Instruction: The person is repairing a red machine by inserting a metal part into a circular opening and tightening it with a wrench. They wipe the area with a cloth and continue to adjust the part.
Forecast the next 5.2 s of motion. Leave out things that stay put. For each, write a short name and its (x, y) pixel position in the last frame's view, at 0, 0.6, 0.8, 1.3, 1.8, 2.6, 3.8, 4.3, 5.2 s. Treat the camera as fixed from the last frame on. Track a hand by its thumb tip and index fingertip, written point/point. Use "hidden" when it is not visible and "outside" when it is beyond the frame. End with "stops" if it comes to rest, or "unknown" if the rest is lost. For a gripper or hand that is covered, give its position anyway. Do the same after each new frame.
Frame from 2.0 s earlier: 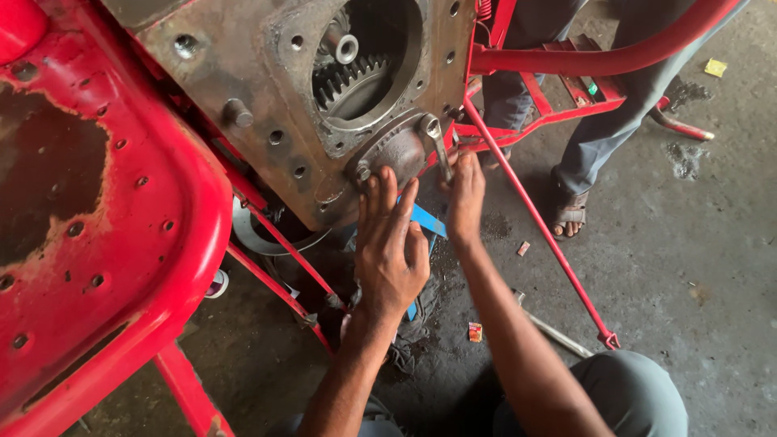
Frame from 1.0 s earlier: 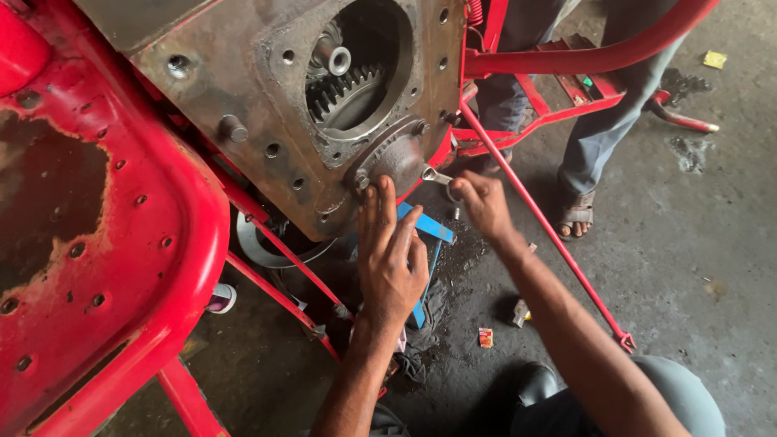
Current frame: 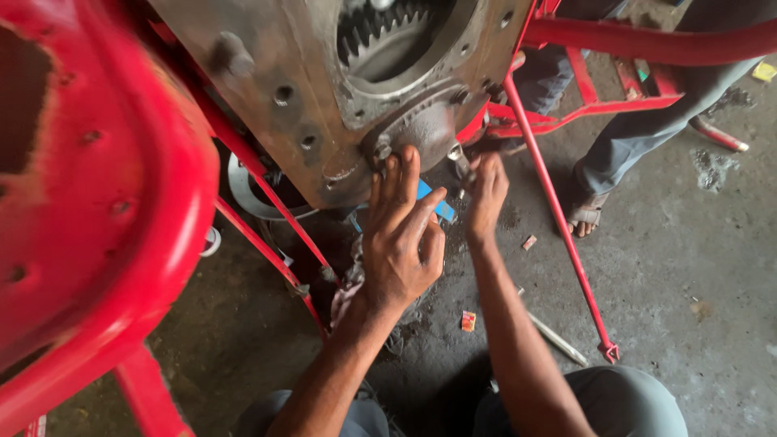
silver ring wrench: (464, 166) (439, 173) (423, 164) (412, 169) (415, 179) (405, 186) (429, 203) (430, 208) (417, 171)
left hand: (429, 216)/(439, 188) (388, 168)/(271, 140) (399, 156)/(273, 126) (397, 148)/(273, 130) (353, 177)/(276, 139) (363, 183)/(279, 147) (382, 201)/(290, 172) (372, 211)/(295, 181) (383, 187)/(285, 152)
right hand: (491, 158)/(474, 172) (458, 186)/(458, 207) (437, 175)/(441, 202) (421, 179)/(413, 205) (421, 199)/(420, 225) (407, 204)/(398, 225) (424, 212)/(432, 223) (424, 218)/(429, 234) (428, 186)/(416, 208)

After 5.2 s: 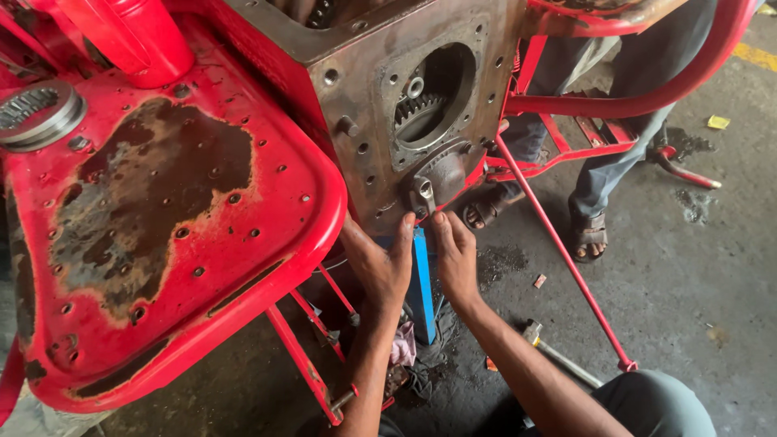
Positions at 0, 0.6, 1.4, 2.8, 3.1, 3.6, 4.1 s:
silver ring wrench: (432, 209) (425, 217) (428, 228) (447, 224) (440, 235) (452, 219) (458, 216)
left hand: (411, 215)/(337, 194) (408, 208)/(339, 191) (395, 221)/(343, 200) (399, 223)/(339, 201) (421, 231)/(342, 209) (428, 231)/(339, 212) (393, 232)/(330, 210)
right hand: (442, 220)/(434, 239) (433, 217)/(424, 239) (435, 243)/(425, 266) (445, 235)/(437, 255) (446, 238)/(452, 247) (457, 224)/(465, 214) (470, 219)/(478, 203)

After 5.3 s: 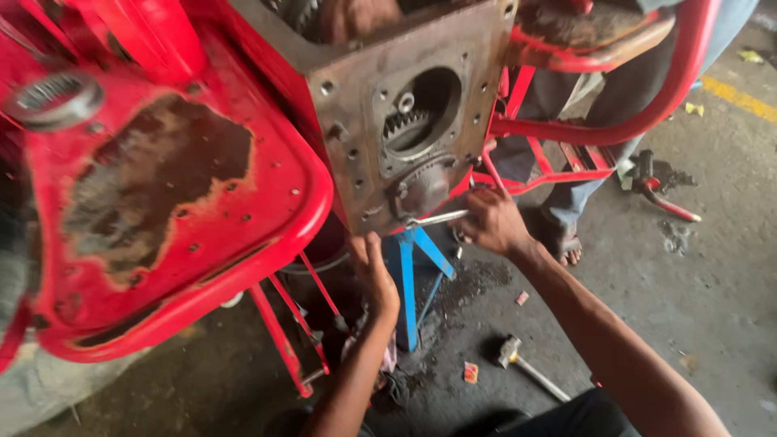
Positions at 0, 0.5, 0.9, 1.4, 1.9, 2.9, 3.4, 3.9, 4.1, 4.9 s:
silver ring wrench: (443, 218) (472, 186) (452, 193) (453, 209) (451, 212) (447, 222) (449, 230) (448, 235) (447, 226) (435, 225)
left hand: (370, 232)/(369, 223) (421, 246)/(428, 244) (414, 226)/(418, 212) (442, 201)/(447, 185) (443, 210)/(449, 190) (436, 210)/(446, 192) (442, 213)/(449, 196) (448, 216)/(451, 193) (447, 221)/(448, 195) (411, 239)/(415, 241)
right hand: (453, 222)/(464, 211) (481, 201)/(473, 215) (458, 200)/(451, 221) (459, 224)/(453, 248) (450, 230)/(436, 247) (456, 224)/(453, 230) (457, 231)/(460, 249) (459, 235)/(455, 254) (458, 234)/(454, 251) (446, 230)/(456, 220)

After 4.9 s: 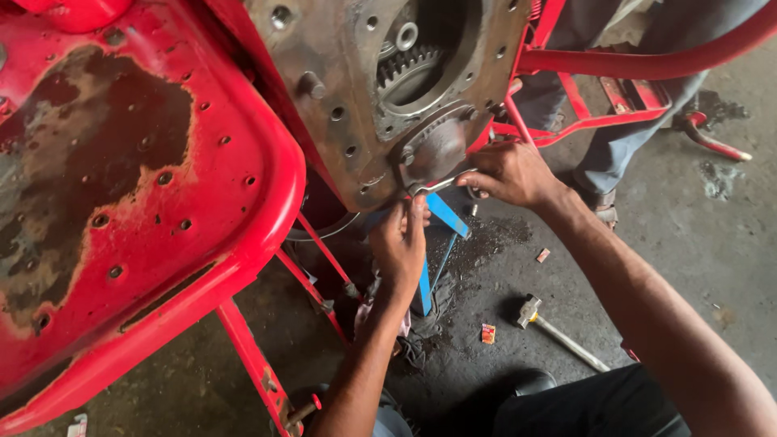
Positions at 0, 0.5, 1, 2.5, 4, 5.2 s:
silver ring wrench: (448, 181) (459, 187) (454, 190) (448, 186) (483, 161) (464, 186)
left hand: (421, 200)/(426, 202) (443, 217)/(451, 212) (437, 221)/(446, 221) (436, 195)/(444, 192) (431, 223)/(428, 187) (434, 231)/(429, 195)
right hand: (461, 186)/(472, 174) (482, 170)/(482, 171) (483, 178)/(483, 178) (467, 200)/(465, 218) (490, 177)/(495, 201) (470, 189)/(468, 206)

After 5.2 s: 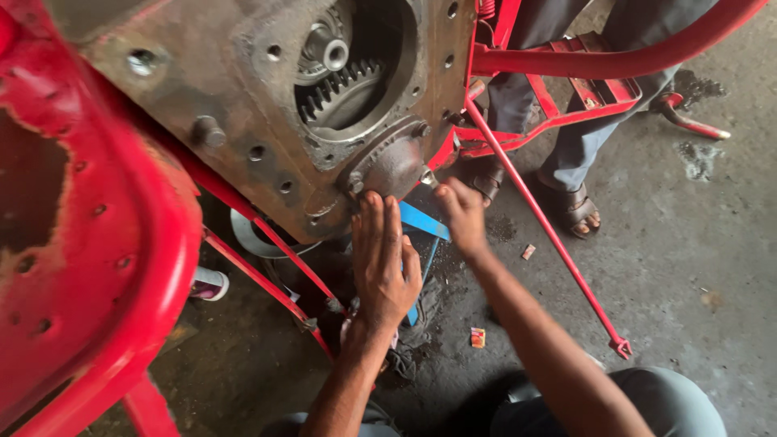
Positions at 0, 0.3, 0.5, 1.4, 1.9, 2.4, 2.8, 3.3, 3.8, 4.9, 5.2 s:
silver ring wrench: (433, 185) (438, 199) (438, 198) (437, 192) (433, 200) (398, 194) (400, 195) (400, 199) (387, 205) (397, 210) (393, 213)
left hand: (400, 237)/(389, 200) (401, 237)/(390, 201) (404, 239)/(407, 204) (400, 239)/(407, 209) (344, 215)/(262, 203) (366, 196)/(256, 185) (374, 196)/(256, 185) (362, 206)/(269, 187) (329, 219)/(270, 196) (336, 231)/(315, 218) (330, 222)/(301, 205)
right hand: (440, 187)/(441, 204) (435, 214)/(440, 222) (438, 217)/(441, 224) (436, 207)/(440, 218) (444, 213)/(440, 234) (412, 202)/(415, 219) (415, 202)/(423, 223) (418, 213)/(416, 242) (398, 219)/(386, 252) (381, 245)/(378, 260) (378, 245)/(372, 254)

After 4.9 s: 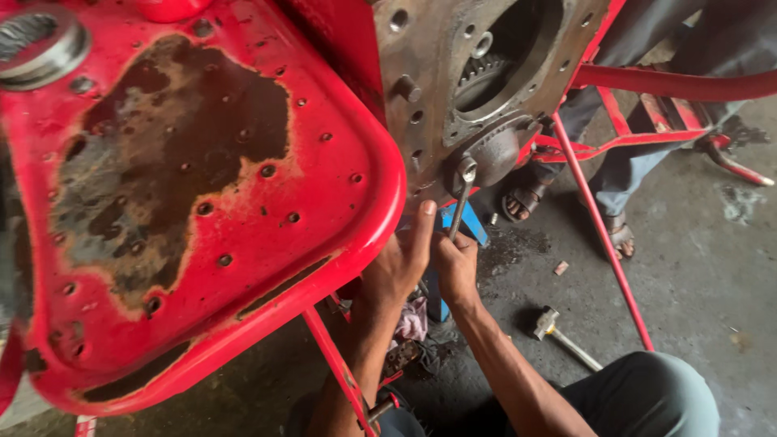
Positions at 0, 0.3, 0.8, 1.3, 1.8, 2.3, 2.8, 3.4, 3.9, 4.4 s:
silver ring wrench: (461, 204) (455, 207) (462, 195) (446, 338) (207, 422) (207, 422) hidden hidden hidden hidden
pink cloth rag: (410, 322) (410, 322) (410, 322) (401, 318) (392, 324) (403, 400) (448, 349) outside (366, 307) (338, 338)
left hand: (433, 206)/(410, 194) (427, 198)/(398, 181) (372, 238)/(357, 213) (403, 316)/(395, 315) (372, 315)/(367, 301) (389, 315)/(378, 303) (460, 339)/(432, 313) (441, 327)/(435, 319) (338, 280)/(334, 270) (310, 303)/(303, 295)
right hand: (438, 235)/(434, 249) (433, 236)/(426, 244) (445, 195)/(438, 213) (443, 342)/(443, 344) (262, 347)/(247, 339) (430, 333)/(381, 306) (484, 303)/(431, 278) (470, 381)/(442, 323) outside outside

